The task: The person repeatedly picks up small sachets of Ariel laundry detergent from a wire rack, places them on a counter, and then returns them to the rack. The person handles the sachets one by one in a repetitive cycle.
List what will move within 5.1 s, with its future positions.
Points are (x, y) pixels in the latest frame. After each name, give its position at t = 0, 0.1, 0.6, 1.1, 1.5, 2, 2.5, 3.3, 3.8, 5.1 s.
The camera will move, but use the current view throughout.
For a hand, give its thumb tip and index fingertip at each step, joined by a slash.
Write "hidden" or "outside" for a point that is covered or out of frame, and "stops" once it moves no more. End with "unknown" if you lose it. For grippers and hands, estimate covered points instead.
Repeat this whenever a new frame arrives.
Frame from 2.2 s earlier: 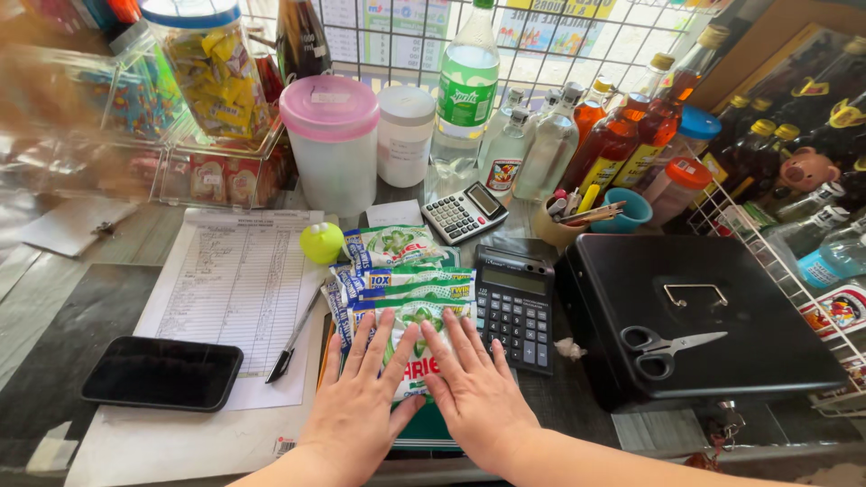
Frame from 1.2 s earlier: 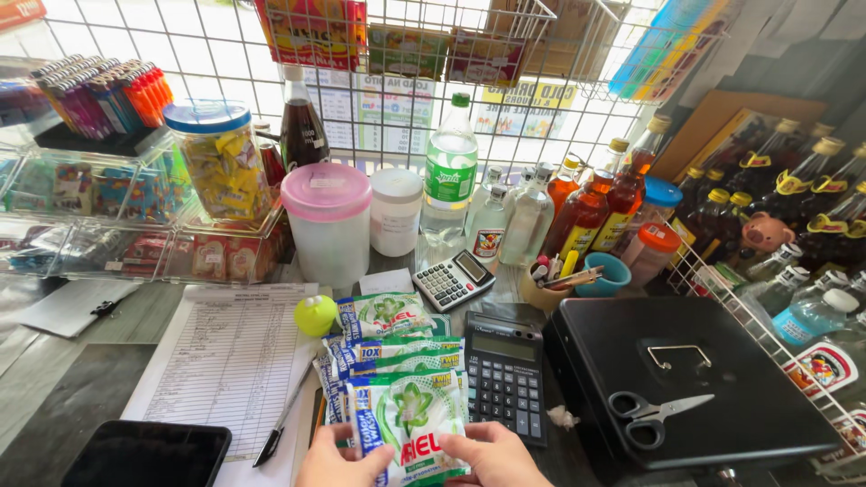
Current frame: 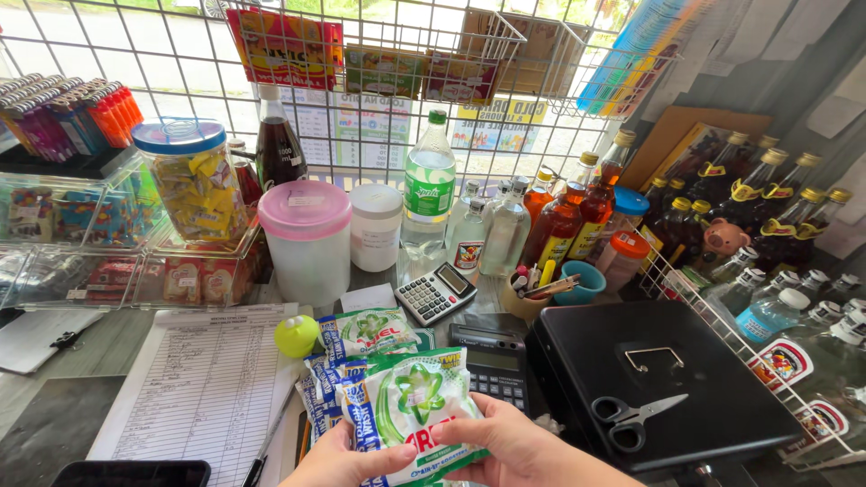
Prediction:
green and white Ariel sachet: (413, 417) (416, 418) (452, 392) (669, 362) outside outside hidden outside outside outside
left hand: (407, 446)/(401, 409) (408, 447)/(403, 408) (434, 424)/(442, 395) (639, 341)/(651, 346) outside outside unknown
right hand: (435, 432)/(432, 408) (436, 430)/(433, 407) (483, 408)/(473, 384) (754, 393)/(719, 371) outside outside unknown

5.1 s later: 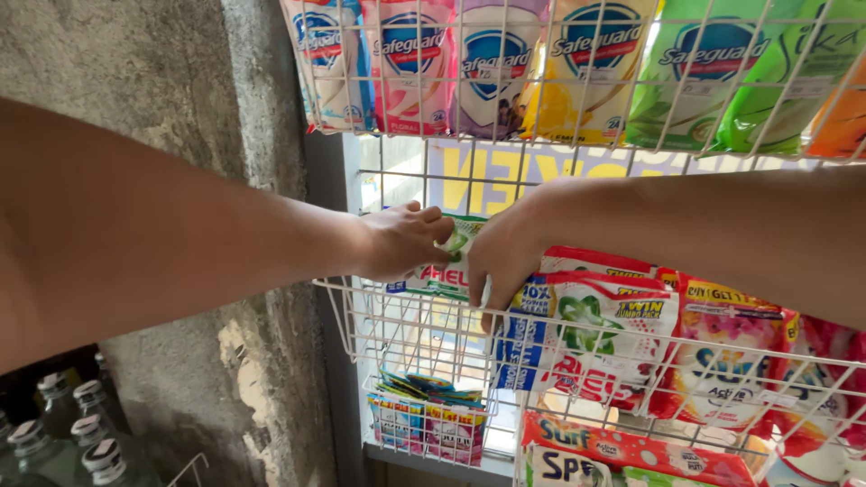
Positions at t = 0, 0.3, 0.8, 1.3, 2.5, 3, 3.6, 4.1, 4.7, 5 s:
green and white Ariel sachet: (444, 257) (432, 253) (439, 256) (385, 263) (367, 277) (394, 281) (394, 281) (385, 282) (443, 243) (445, 256)
left hand: (418, 271)/(454, 267) (390, 257)/(421, 247) (403, 223)/(406, 220) (354, 246)/(356, 234) (348, 220)/(352, 224) (250, 277)/(261, 276) (201, 325)/(216, 321) (380, 272)/(353, 242) (400, 203)/(404, 200) (404, 215)/(413, 207)
right hand: (487, 337)/(474, 308) (454, 311)/(445, 290) (490, 232)/(493, 215) (391, 217)/(394, 209) (404, 223)/(392, 216) (367, 238)/(370, 225) (451, 258)/(452, 234) (392, 251)/(360, 206) (487, 219)/(487, 204) (485, 232)/(483, 211)

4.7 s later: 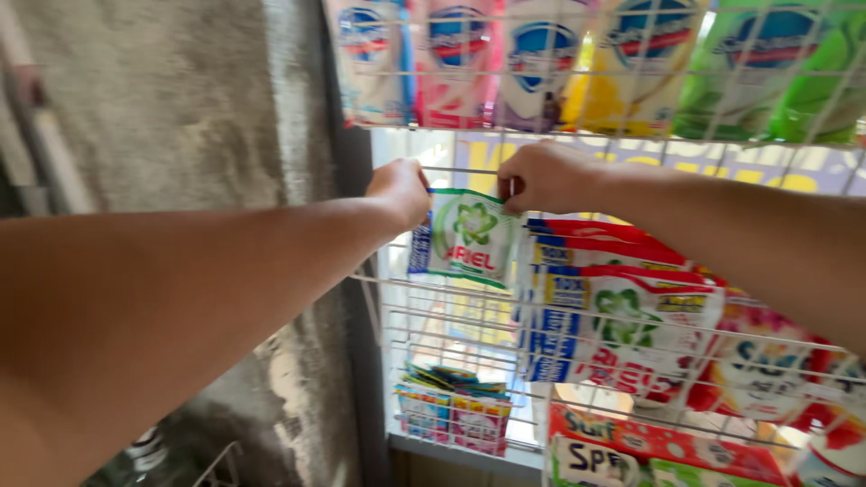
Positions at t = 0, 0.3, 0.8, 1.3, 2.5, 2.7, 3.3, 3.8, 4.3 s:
green and white Ariel sachet: hidden hidden hidden hidden hidden hidden hidden outside (452, 176)
left hand: (422, 197)/(426, 194) (426, 209)/(435, 202) (427, 204)/(438, 194) outside unknown
right hand: (510, 213)/(509, 198) (508, 226)/(506, 205) (509, 223)/(509, 211) (125, 390)/(140, 366) unknown

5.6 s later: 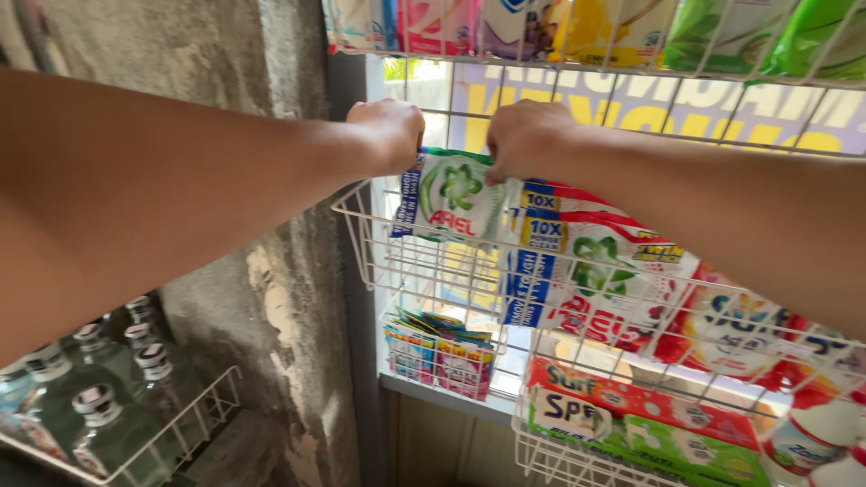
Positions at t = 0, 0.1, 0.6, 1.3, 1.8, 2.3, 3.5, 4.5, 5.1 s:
green and white Ariel sachet: (451, 196) (449, 189) (456, 190) (450, 191) (454, 194) hidden hidden (430, 224) hidden
green and white Ariel sachet: hidden hidden hidden hidden hidden hidden hidden (298, 133) (452, 180)
left hand: (416, 165)/(413, 153) (416, 157)/(415, 151) (430, 209)/(420, 202) (400, 215)/(402, 209) (410, 184)/(404, 184) outside unknown
right hand: (491, 181)/(502, 160) (490, 179)/(503, 158) (490, 180)/(491, 153) (500, 170)/(505, 155) (441, 171)/(455, 148) outside unknown

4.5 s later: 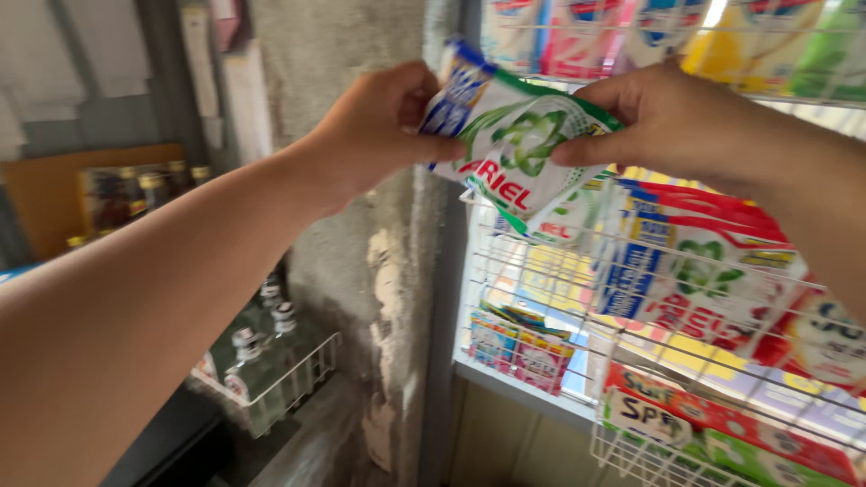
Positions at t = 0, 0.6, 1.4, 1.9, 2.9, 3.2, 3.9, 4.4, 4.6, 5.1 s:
green and white Ariel sachet: (517, 146) (560, 193) (566, 210) (571, 228) stops
green and white Ariel sachet: hidden hidden hidden hidden outside outside outside outside (46, 395) (407, 157)
left hand: (458, 153)/(455, 111) (518, 174)/(508, 157) (545, 214)/(535, 211) (445, 147)/(453, 146) unknown
right hand: (558, 164)/(547, 142) (601, 189)/(596, 172) (605, 198)/(609, 182) (485, 166)/(487, 159) outside outside outside outside (119, 392)/(122, 383) (459, 196)/(453, 173)

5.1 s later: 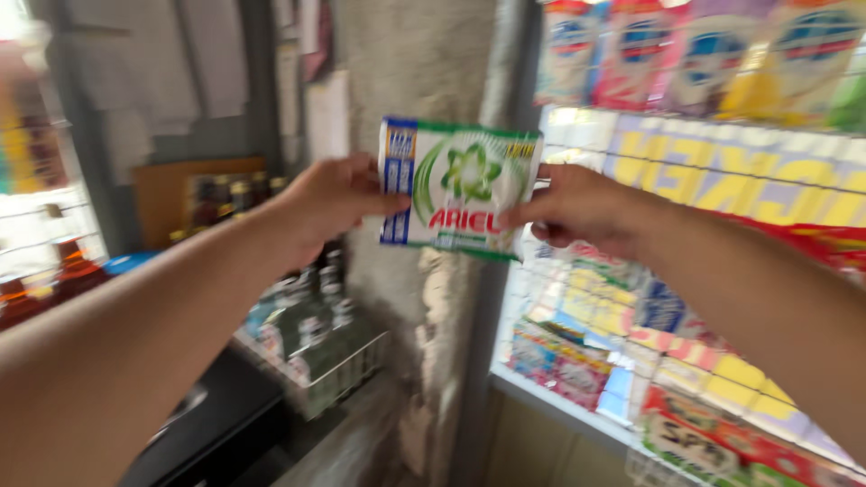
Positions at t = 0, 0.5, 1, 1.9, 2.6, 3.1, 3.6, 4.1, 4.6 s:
green and white Ariel sachet: (459, 187) (627, 172) (611, 213) (617, 245) (602, 230) (603, 234) (611, 235) hidden hidden
left hand: (402, 205)/(397, 193) (579, 173)/(583, 150) (575, 209)/(568, 192) (612, 253)/(595, 265) (585, 269)/(578, 274) (582, 268)/(572, 272) (500, 206)/(505, 204) (36, 479)/(57, 472) outside
right hand: (503, 223)/(499, 203) (676, 191)/(669, 180) (658, 226)/(663, 215) (631, 238)/(629, 238) (606, 279)/(618, 280) (600, 274)/(616, 276) (499, 210)/(512, 212) (145, 404)/(154, 405) outside

